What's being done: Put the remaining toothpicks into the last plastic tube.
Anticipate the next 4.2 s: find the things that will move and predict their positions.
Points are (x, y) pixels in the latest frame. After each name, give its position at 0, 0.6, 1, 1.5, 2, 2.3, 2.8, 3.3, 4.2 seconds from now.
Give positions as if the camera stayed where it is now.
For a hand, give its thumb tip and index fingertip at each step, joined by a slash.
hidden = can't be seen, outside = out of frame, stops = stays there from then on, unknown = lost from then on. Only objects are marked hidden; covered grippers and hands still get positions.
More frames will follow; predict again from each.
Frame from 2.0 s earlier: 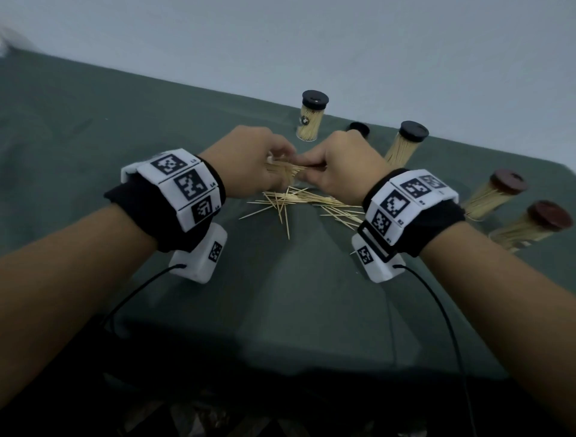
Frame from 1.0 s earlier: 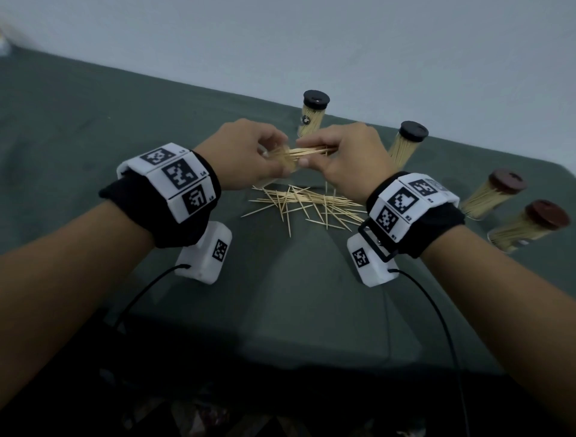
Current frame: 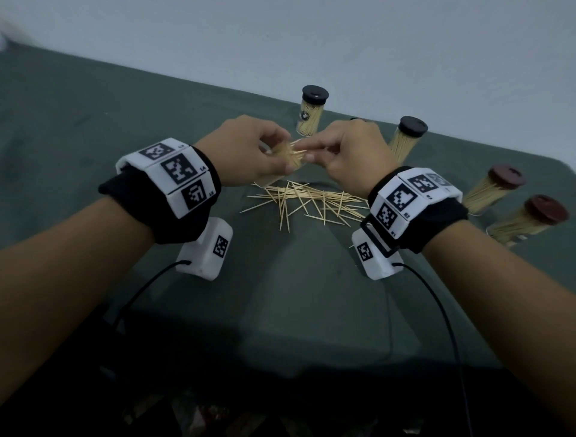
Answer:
clear plastic toothpick tube: (281, 163) (287, 169) (283, 161) (288, 162) (288, 165) (287, 163) (279, 154) (270, 149) (269, 146)
bunch of wooden toothpicks: (297, 154) (302, 157) (307, 202) (307, 202) (307, 202) (303, 205) (296, 207) (275, 202) (283, 211)
left hand: (296, 166)/(293, 141) (301, 173)/(300, 147) (295, 158)/(290, 135) (301, 162)/(298, 135) (300, 165)/(296, 138) (300, 163)/(295, 136) (293, 153)/(288, 126) (284, 146)/(278, 121) (284, 142)/(277, 117)
right hand: (305, 154)/(296, 142) (309, 149)/(300, 131) (333, 165)/(291, 137) (353, 139)/(331, 130) (367, 238)/(363, 187) (340, 215)/(333, 193) (340, 236)/(332, 188) (317, 212)/(297, 176) (350, 231)/(340, 192)

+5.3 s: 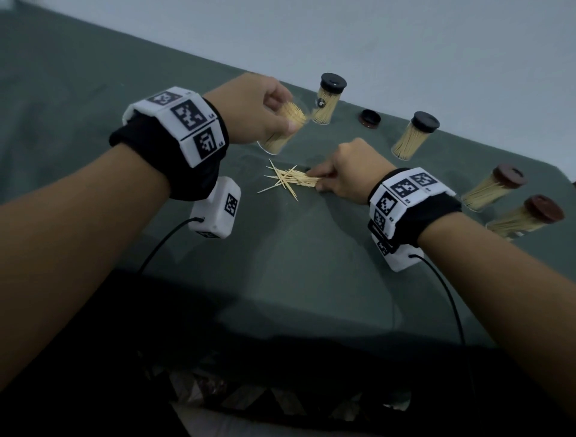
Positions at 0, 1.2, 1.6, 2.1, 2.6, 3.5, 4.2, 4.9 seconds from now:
clear plastic toothpick tube: (284, 127) (268, 139) (290, 149) (287, 145) (288, 149) (292, 155) (300, 156) (300, 153)
bunch of wooden toothpicks: (297, 178) (325, 142) (309, 151) (320, 140) (315, 143) (315, 135) (318, 134) (327, 134)
left hand: (299, 125)/(291, 100) (273, 150)/(279, 120) (301, 160)/(305, 130) (305, 154)/(302, 127) (309, 152)/(303, 128) (312, 151)/(307, 133) (320, 158)/(316, 145) (318, 152)/(316, 136)
right hand: (316, 184)/(305, 172) (337, 149)/(325, 141) (317, 152)/(304, 147) (311, 148)/(304, 124) (320, 145)/(309, 136) (320, 131)/(307, 112) (314, 127)/(308, 113) (325, 117)/(318, 97)

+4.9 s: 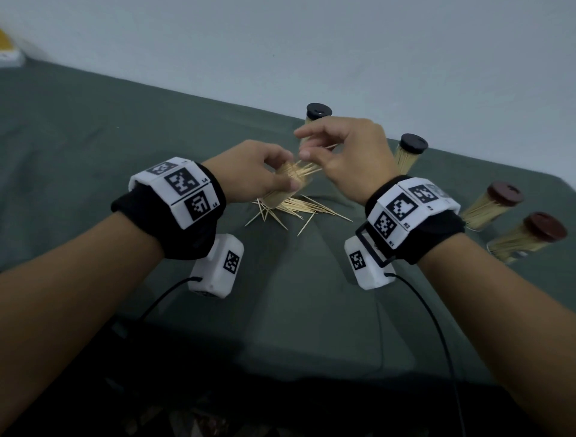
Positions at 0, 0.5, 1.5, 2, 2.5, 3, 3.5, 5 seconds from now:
clear plastic toothpick tube: (284, 184) (294, 183) (279, 171) (264, 166) (259, 160) (253, 151) (249, 151) (229, 158)
bunch of wooden toothpicks: (308, 166) (310, 169) (286, 207) (289, 206) (277, 207) (258, 204) (264, 204) (287, 181)
left hand: (302, 182)/(300, 166) (305, 181)/(310, 160) (290, 167)/(292, 143) (276, 162)/(273, 136) (273, 153)/(268, 131) (263, 143)/(259, 123) (260, 140)/(255, 121) (233, 164)/(236, 135)
right hand: (306, 149)/(297, 131) (314, 156)/(300, 132) (325, 169)/(282, 143) (323, 215)/(310, 199) (291, 243)/(283, 190) (243, 219)/(255, 179) (263, 222)/(260, 180) (297, 191)/(286, 184)

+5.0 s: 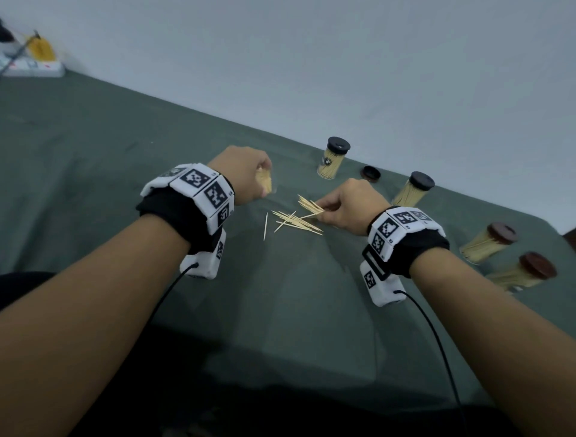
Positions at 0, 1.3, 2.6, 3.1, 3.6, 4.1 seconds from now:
clear plastic toothpick tube: (261, 181) (289, 193) (260, 178) stops
bunch of wooden toothpicks: (311, 206) (301, 180) (274, 217) (285, 219) (281, 218) (288, 218)
left hand: (265, 187)/(268, 161) (310, 197)/(304, 175) (276, 172)/(268, 154) (280, 177)/(270, 159) stops
right hand: (320, 216)/(310, 209) (310, 178)/(300, 173) (280, 226)/(281, 228) (296, 229)/(280, 217) (297, 227)/(284, 229) (300, 228)/(299, 216)

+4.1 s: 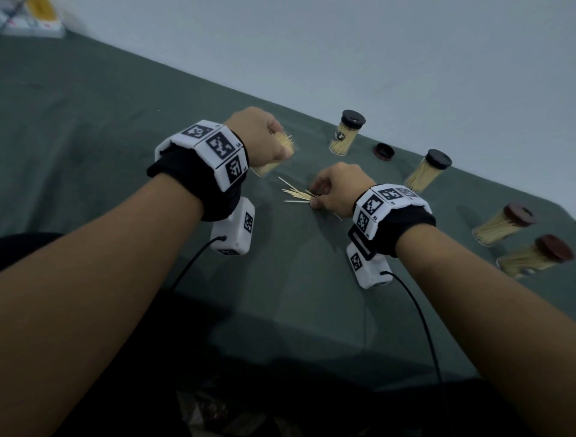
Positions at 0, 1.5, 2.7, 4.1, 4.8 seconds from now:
bunch of wooden toothpicks: (299, 194) (299, 197) (304, 183) (298, 134) (302, 178)
left hand: (292, 149)/(282, 129) (288, 143)/(279, 125) (272, 151)/(268, 130) (296, 152)/(288, 133) (297, 151)/(292, 135)
right hand: (311, 204)/(310, 192) (315, 215)/(322, 200) (316, 190)/(315, 194) (309, 124)/(301, 120) (325, 152)/(289, 127)

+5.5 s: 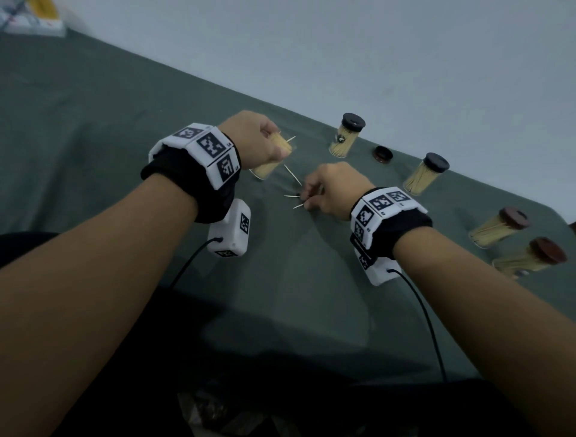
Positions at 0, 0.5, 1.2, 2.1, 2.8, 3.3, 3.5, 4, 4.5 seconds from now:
clear plastic toothpick tube: (271, 157) (256, 146) (254, 149) (308, 167) (351, 166) (344, 153) (338, 152) (335, 160) (329, 176)
dark red round lid: (383, 154) (383, 154) (383, 154) (383, 154) (383, 154) (374, 152) (371, 151) (370, 175) (379, 183)
bunch of wooden toothpicks: (299, 200) (293, 174) (290, 176) (329, 150) hidden hidden hidden hidden hidden
left hand: (291, 149)/(280, 130) (276, 137)/(265, 120) (268, 144)/(259, 124) (318, 167)/(316, 144) (361, 164)/(357, 142) (357, 149)/(352, 131) (352, 149)/(345, 132) (348, 159)/(345, 138) (343, 174)/(337, 151)
right hand: (309, 205)/(302, 200) (303, 174)/(301, 180) (300, 175)/(300, 173) (338, 145)/(338, 142) (393, 176)/(364, 151) (375, 157)/(373, 145) (372, 166)/(372, 159) (370, 181)/(369, 181) (372, 180)/(369, 171)

